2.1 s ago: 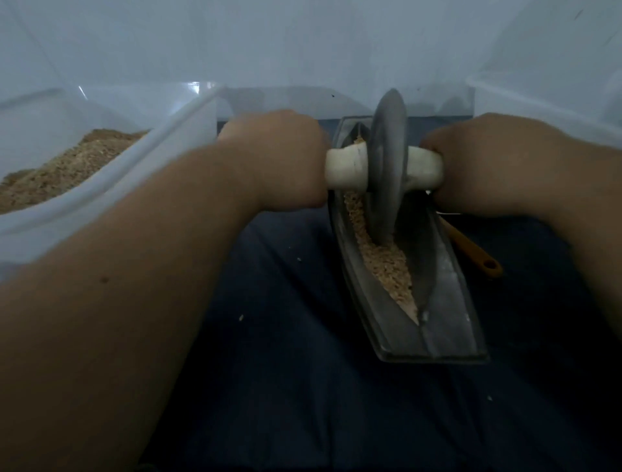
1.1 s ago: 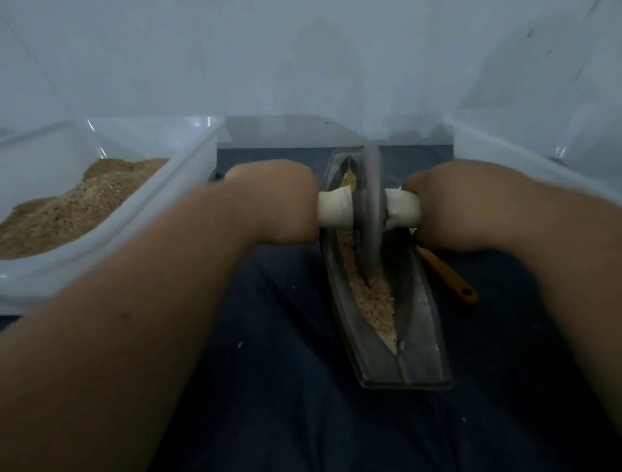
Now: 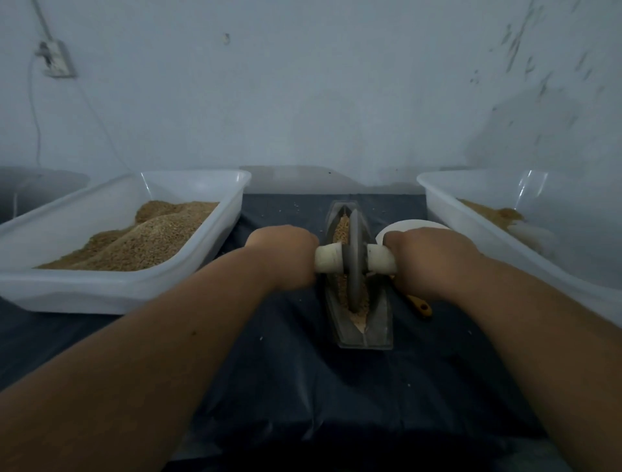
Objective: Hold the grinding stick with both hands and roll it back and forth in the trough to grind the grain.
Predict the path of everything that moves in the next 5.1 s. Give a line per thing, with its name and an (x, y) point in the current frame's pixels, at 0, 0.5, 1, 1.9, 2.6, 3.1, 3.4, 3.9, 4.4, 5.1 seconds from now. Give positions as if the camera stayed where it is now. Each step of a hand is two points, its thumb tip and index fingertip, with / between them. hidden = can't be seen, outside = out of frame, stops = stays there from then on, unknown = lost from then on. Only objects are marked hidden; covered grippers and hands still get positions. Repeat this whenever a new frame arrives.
metal grinding wheel with white-wrapped handles: (356, 258) (349, 231) (355, 257) (355, 249) (350, 234) (359, 261) (356, 251) (352, 243) (355, 251) (354, 257)
left hand: (308, 272)/(304, 262) (315, 247)/(310, 237) (310, 274)/(306, 264) (309, 257)/(310, 248) (313, 249)/(310, 239) (306, 269)/(305, 261) (312, 262)/(308, 252) (312, 257)/(307, 248) (314, 265)/(307, 254) (307, 267)/(304, 259)
right hand: (397, 273)/(392, 261) (385, 242)/(385, 230) (396, 272)/(396, 260) (387, 266)/(385, 254) (384, 242)/(382, 234) (399, 277)/(398, 267) (390, 266)/(387, 256) (385, 254)/(383, 242) (389, 266)/(384, 253) (393, 272)/(392, 260)

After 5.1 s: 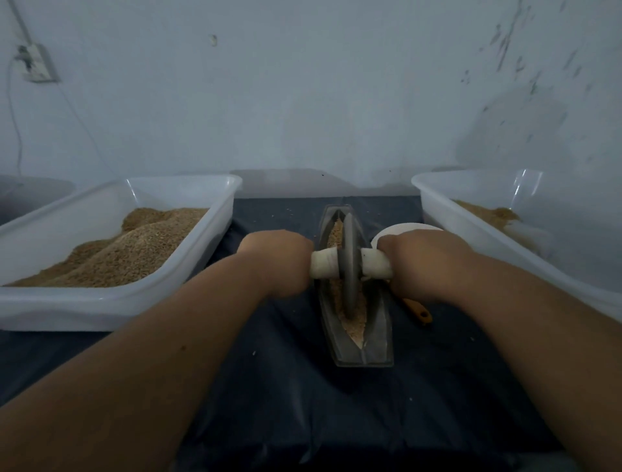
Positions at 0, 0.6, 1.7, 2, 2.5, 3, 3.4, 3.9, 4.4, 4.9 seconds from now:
metal grinding wheel with white-wrapped handles: (350, 264) (347, 237) (345, 234) (346, 250) (347, 261) (345, 246) (352, 274) (342, 235) (350, 275) (342, 236)
left hand: (301, 275)/(297, 268) (310, 246)/(307, 238) (308, 245)/(308, 237) (305, 262)/(303, 252) (302, 274)/(301, 267) (303, 256)/(304, 248) (299, 288)/(296, 276) (305, 246)/(304, 237) (293, 295)/(293, 275) (309, 247)/(303, 239)
right hand: (390, 278)/(389, 266) (381, 252)/(378, 237) (379, 247)/(377, 233) (382, 260)/(381, 248) (387, 272)/(382, 259) (381, 255)/(379, 243) (401, 283)/(400, 272) (379, 242)/(377, 230) (397, 277)/(395, 264) (380, 246)/(377, 232)

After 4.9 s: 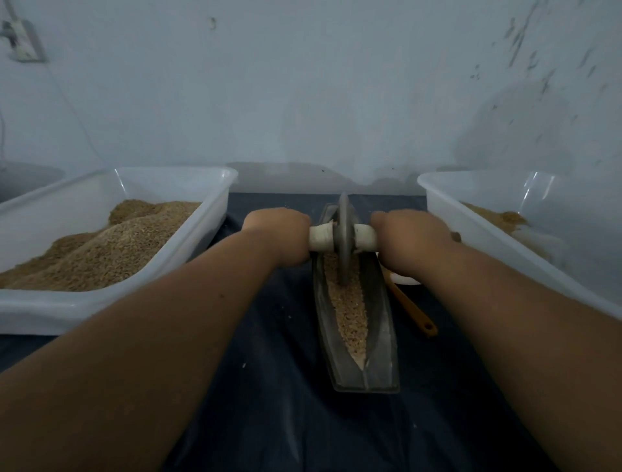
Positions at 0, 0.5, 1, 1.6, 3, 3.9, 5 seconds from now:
metal grinding wheel with white-wrapped handles: (343, 237) (348, 279) (349, 237) (354, 280) (347, 259) (351, 278) (352, 280)
left hand: (307, 248)/(301, 240) (295, 295)/(286, 284) (305, 237)/(307, 231) (295, 295)/(297, 270) (305, 265)/(302, 254) (297, 282)/(292, 275) (294, 286)/(293, 275)
right hand: (384, 249)/(380, 235) (397, 279)/(396, 272) (379, 249)/(383, 237) (396, 296)/(391, 272) (390, 273)/(387, 260) (402, 282)/(399, 274) (402, 283)/(399, 274)

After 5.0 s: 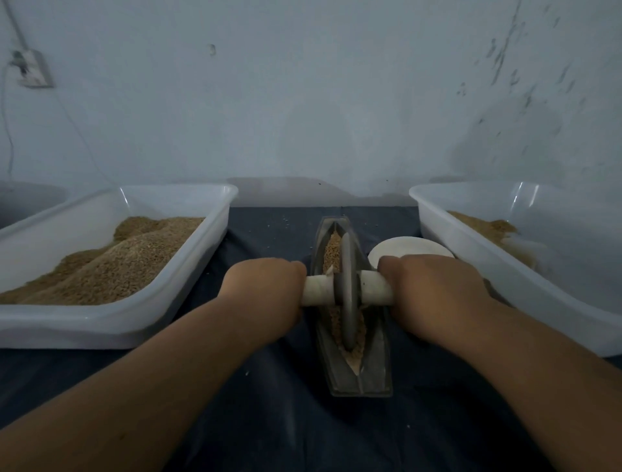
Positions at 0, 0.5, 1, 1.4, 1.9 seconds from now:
metal grinding wheel with white-wrapped handles: (348, 289) (344, 248) (355, 293) (341, 250) (341, 275)
left hand: (293, 297)/(291, 286) (296, 249)/(301, 239) (297, 297)/(299, 280) (303, 264)/(300, 254) (297, 285)/(293, 274)
right hand: (395, 291)/(392, 283) (377, 260)/(377, 247) (397, 307)/(389, 286) (375, 263)/(375, 250) (388, 288)/(380, 271)

